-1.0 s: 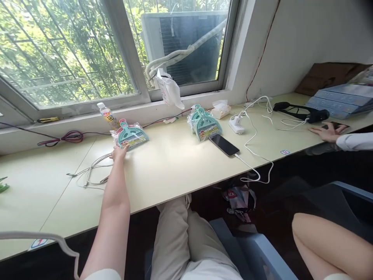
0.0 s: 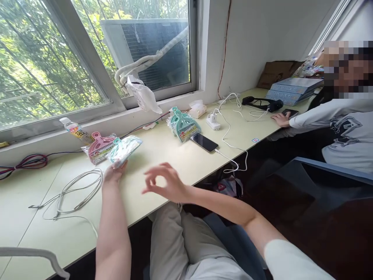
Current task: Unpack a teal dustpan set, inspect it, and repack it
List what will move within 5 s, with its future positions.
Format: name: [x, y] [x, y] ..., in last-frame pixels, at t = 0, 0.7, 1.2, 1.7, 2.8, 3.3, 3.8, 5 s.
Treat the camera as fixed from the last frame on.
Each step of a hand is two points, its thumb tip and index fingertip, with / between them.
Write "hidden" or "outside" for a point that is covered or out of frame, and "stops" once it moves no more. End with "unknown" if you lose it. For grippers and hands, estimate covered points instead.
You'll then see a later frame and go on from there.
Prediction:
teal dustpan: [125, 149] [134, 147] [131, 150] [140, 145] [140, 153] [140, 155] [134, 160] hidden
small teal brush: [125, 149] [134, 146] [130, 149] [140, 144] [139, 153] [138, 155] [133, 159] hidden
colorful paper label: [128, 153] [140, 150] [136, 155] [144, 152] [145, 159] [145, 160] [163, 150] [166, 147]
clear plastic bag: [125, 151] [134, 147] [131, 152] [137, 147] hidden [93, 183] stops
left hand: [121, 160]/[120, 153] [142, 159]/[131, 152] [139, 164]/[126, 157] [145, 165]/[138, 153] unknown
right hand: [139, 188]/[136, 180] [150, 150]/[148, 150] [145, 158]/[146, 162] [152, 150]/[154, 150] [150, 154]/[151, 151] [149, 155]/[149, 153] [168, 144]/[164, 143] [167, 154]/[164, 154]

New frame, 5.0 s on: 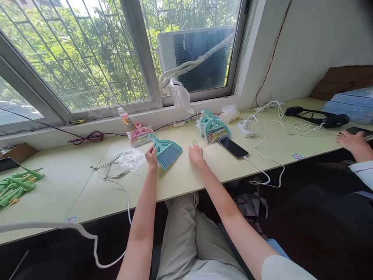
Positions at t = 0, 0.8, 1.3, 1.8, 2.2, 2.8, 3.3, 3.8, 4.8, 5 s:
teal dustpan: hidden [175, 146] [167, 150] [174, 158] [180, 157] [187, 153] [183, 152] [182, 148] [171, 150] [174, 154]
small teal brush: hidden [177, 144] [200, 152] [202, 161] [202, 155] [187, 153] [183, 152] [182, 148] [171, 150] [173, 155]
colorful paper label: [194, 144] [200, 149] hidden hidden hidden hidden hidden hidden hidden hidden
right hand: [193, 150]/[190, 150] [177, 147]/[178, 146] [191, 148]/[194, 149] [198, 157]/[200, 155] [197, 149]/[200, 149] [182, 152]/[181, 151] [177, 151]/[177, 152] [176, 151]/[177, 151] [167, 143]/[168, 142] [172, 141]/[173, 142]

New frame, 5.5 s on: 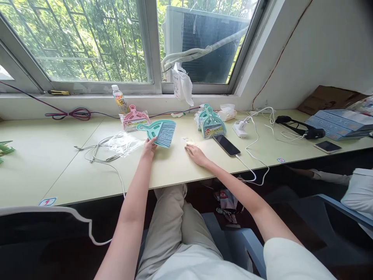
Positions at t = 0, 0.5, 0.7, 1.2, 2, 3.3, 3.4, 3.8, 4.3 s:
colorful paper label: [188, 142] [176, 165] [177, 175] [176, 168] [168, 132] [169, 134] stops
left hand: [157, 137]/[154, 133] [157, 138]/[154, 133] [158, 139]/[152, 133] [160, 139]/[154, 133] [162, 144]/[157, 133] [165, 140]/[156, 130] stops
right hand: [188, 152]/[184, 148] [188, 183]/[182, 170] [192, 182]/[181, 180] [186, 157]/[179, 149] [164, 141]/[163, 142] [171, 135]/[172, 133] stops

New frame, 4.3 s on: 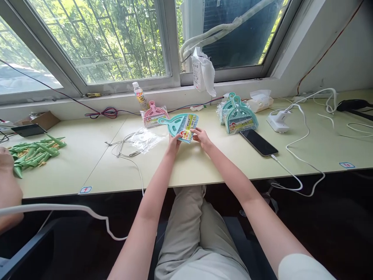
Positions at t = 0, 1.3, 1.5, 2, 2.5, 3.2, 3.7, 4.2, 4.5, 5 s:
teal dustpan: [182, 126] [190, 126] [191, 127] [191, 128] [188, 129] [185, 130] [185, 125] stops
small teal brush: [181, 125] [188, 126] [189, 127] [189, 128] [187, 130] [184, 129] [184, 125] stops
colorful paper label: [189, 129] [197, 128] [197, 129] [197, 130] [196, 129] [191, 130] [192, 127] stops
clear plastic bag: [146, 140] [146, 140] [146, 141] [165, 135] [155, 128] [161, 120] [161, 117] [175, 118] [178, 118] [181, 119]
left hand: [183, 134]/[175, 123] [172, 134]/[164, 127] [170, 139]/[170, 134] [172, 138]/[171, 135] [157, 133]/[158, 133] [169, 129]/[169, 126] [155, 128]/[160, 128] [181, 127]/[184, 129] [186, 129]/[190, 130] [187, 133]/[182, 128]

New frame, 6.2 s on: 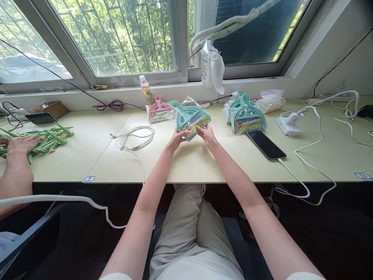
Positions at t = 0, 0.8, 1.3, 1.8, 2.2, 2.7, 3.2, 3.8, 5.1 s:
teal dustpan: [192, 119] [195, 120] [195, 119] [191, 121] [184, 123] [186, 128] [190, 125] [198, 124] [193, 124]
small teal brush: [191, 118] [194, 119] [194, 119] [190, 120] [184, 122] [186, 128] [190, 125] [198, 123] [193, 122]
colorful paper label: [196, 126] [199, 127] [198, 126] [195, 129] [186, 128] [188, 133] [193, 131] [199, 130] [194, 131]
clear plastic bag: [191, 116] [195, 119] [195, 119] [191, 122] [184, 124] [186, 129] [190, 126] [198, 125] [193, 125]
left hand: [191, 132]/[187, 124] [193, 131]/[188, 125] [192, 132]/[187, 125] [188, 132]/[184, 124] [179, 131]/[180, 128] [179, 132]/[181, 130] [185, 138]/[185, 134] [196, 143]/[186, 119] [185, 133]/[188, 134]
right hand: [195, 126]/[199, 124] [198, 126]/[201, 124] [199, 126]/[202, 123] [202, 124]/[201, 124] [201, 127]/[198, 123] [201, 123]/[196, 122] [202, 126]/[200, 121] [208, 126]/[208, 123] [205, 127]/[203, 124]

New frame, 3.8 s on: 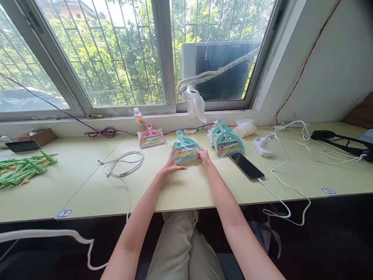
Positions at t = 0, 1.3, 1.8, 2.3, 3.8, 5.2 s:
teal dustpan: [186, 149] [182, 149] [180, 149] [180, 147] [273, 160] [239, 146]
small teal brush: [186, 148] [182, 147] [180, 147] [180, 146] [273, 159] [239, 145]
colorful paper label: [188, 154] [183, 155] [181, 154] [180, 155] [263, 164] [241, 154]
clear plastic bag: [186, 149] [182, 150] [180, 149] [180, 148] [271, 160] [239, 147]
black smartphone: [246, 166] [246, 166] [246, 166] [246, 166] [264, 181] [268, 179]
left hand: [185, 167]/[175, 145] [175, 158]/[177, 158] [175, 155]/[175, 154] [173, 156]/[173, 153] [245, 171]/[249, 176] [228, 157]/[233, 159]
right hand: [195, 150]/[195, 148] [193, 151]/[191, 149] [192, 151]/[190, 148] [190, 151]/[190, 148] [261, 191]/[263, 175] [269, 194]/[274, 184]

